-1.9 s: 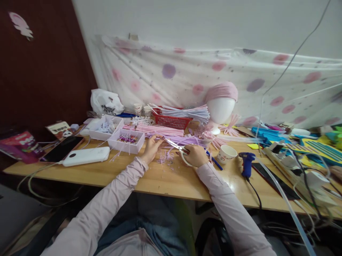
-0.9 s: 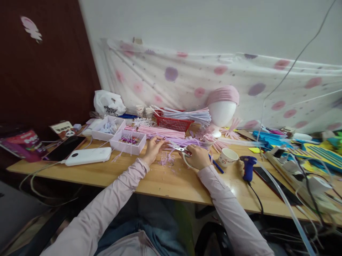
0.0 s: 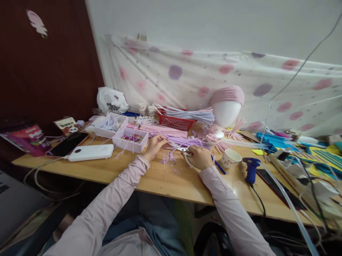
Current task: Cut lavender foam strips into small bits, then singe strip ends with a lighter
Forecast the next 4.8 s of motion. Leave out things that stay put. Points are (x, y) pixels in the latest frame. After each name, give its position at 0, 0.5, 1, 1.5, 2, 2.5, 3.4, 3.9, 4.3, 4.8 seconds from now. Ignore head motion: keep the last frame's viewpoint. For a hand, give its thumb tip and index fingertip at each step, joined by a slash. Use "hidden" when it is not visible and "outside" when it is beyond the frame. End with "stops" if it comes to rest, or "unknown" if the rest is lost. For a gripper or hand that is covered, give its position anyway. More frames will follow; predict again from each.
white-handled scissors: (184, 151) (184, 151) (184, 150) (185, 150) (184, 151) (185, 151) (188, 149) (186, 151) (186, 151) (194, 143)
lavender foam strip: (168, 142) (168, 142) (168, 142) (168, 141) (168, 141) (169, 142) (172, 144) (169, 142) (169, 143) (179, 147)
left hand: (169, 140)/(165, 140) (169, 141)/(165, 141) (168, 141)/(163, 141) (168, 141)/(163, 141) (167, 140)/(163, 140) (168, 140)/(163, 141) (169, 139)/(166, 141) (170, 140)/(166, 141) (170, 140)/(166, 141) (177, 148)/(175, 145)
right hand: (184, 153)/(190, 154) (186, 153)/(190, 154) (187, 152)/(190, 154) (186, 152)/(191, 155) (187, 152)/(190, 153) (189, 153)/(190, 154) (188, 152)/(193, 154) (185, 152)/(191, 156) (184, 152)/(191, 157) (186, 146)/(188, 150)

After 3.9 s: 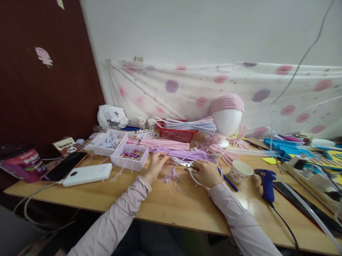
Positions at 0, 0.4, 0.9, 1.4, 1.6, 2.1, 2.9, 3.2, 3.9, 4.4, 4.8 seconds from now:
white-handled scissors: (189, 166) (189, 166) (197, 157) (210, 153) (218, 152) (205, 155) (185, 165) stops
lavender foam strip: (170, 158) (170, 158) (182, 162) (190, 164) (185, 161) (193, 162) (171, 154) stops
left hand: (171, 155)/(167, 157) (171, 155)/(166, 157) (179, 163)/(177, 160) (187, 172)/(188, 176) (183, 166)/(177, 174) (195, 167)/(194, 167) (168, 152)/(167, 150) stops
right hand: (188, 168)/(195, 171) (188, 168)/(196, 172) (189, 161)/(191, 165) (198, 156)/(201, 157) (204, 152)/(209, 154) (192, 159)/(196, 160) (183, 171)/(192, 175) stops

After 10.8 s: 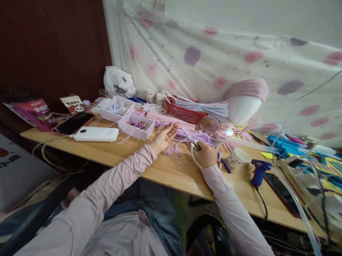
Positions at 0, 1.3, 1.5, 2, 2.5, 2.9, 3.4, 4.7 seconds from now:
white-handled scissors: (192, 144) (189, 142) (189, 142) (190, 142) (199, 138) (205, 136) (203, 137) (231, 138)
lavender foam strip: (176, 129) (154, 138) (135, 131) (118, 131) (167, 130) (188, 137) hidden hidden
left hand: (171, 126)/(172, 125) (158, 138)/(154, 139) (139, 132)/(137, 133) (118, 131)/(116, 133) (164, 134)/(168, 130) (187, 141)/(189, 139) (178, 130)/(178, 129) (183, 138)/(184, 141)
right hand: (191, 146)/(197, 150) (189, 145)/(194, 149) (189, 145)/(193, 150) (190, 146)/(194, 150) (199, 142)/(202, 147) (204, 140)/(207, 145) (203, 142)/(205, 146) (222, 137)/(223, 136)

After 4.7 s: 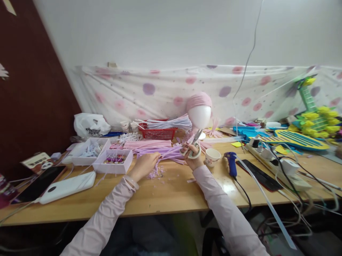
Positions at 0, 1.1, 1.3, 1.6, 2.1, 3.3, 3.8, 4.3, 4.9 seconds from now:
white-handled scissors: (194, 144) (194, 144) (194, 144) (194, 144) (198, 144) hidden (188, 147) (184, 146) (184, 147)
lavender foam strip: (171, 153) (166, 155) (166, 155) (165, 155) (168, 154) (167, 151) (167, 153) (163, 153) (171, 150)
left hand: (158, 158)/(161, 159) (152, 174)/(149, 177) (149, 171)/(148, 171) (146, 169)/(146, 170) (146, 174)/(149, 171) (163, 171)/(161, 171) (154, 150)/(157, 151) (145, 141)/(146, 149) (166, 148)/(165, 150)
right hand: (187, 145)/(189, 144) (188, 145)/(191, 145) (189, 145)/(191, 145) (188, 146)/(191, 145) (194, 143)/(196, 143) unknown

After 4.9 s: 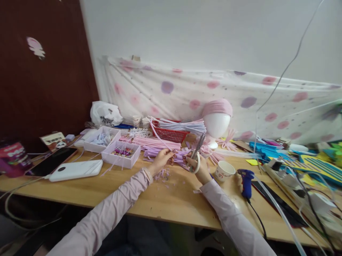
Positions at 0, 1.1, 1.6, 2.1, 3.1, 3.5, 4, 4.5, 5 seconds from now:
white-handled scissors: (196, 154) (199, 155) (195, 156) (197, 156) (203, 156) (200, 156) (200, 155) (198, 156) (189, 160)
lavender foam strip: (181, 154) (179, 154) (178, 155) (172, 151) (168, 149) (166, 150) (167, 149) (178, 156) (176, 155)
left hand: (176, 151)/(175, 153) (170, 153)/(169, 150) (166, 150)/(166, 148) (149, 138)/(150, 135) (141, 135)/(138, 134) (140, 135)/(137, 135) (135, 133)/(136, 132) (172, 155)/(171, 152) (170, 151)/(168, 152)
right hand: (185, 158)/(188, 157) (187, 158)/(192, 157) (183, 162)/(189, 161) (186, 161)/(191, 160) (193, 159)/(197, 157) (190, 162)/(194, 159) (189, 159)/(195, 159) (186, 160)/(191, 160) (180, 164)/(187, 166)

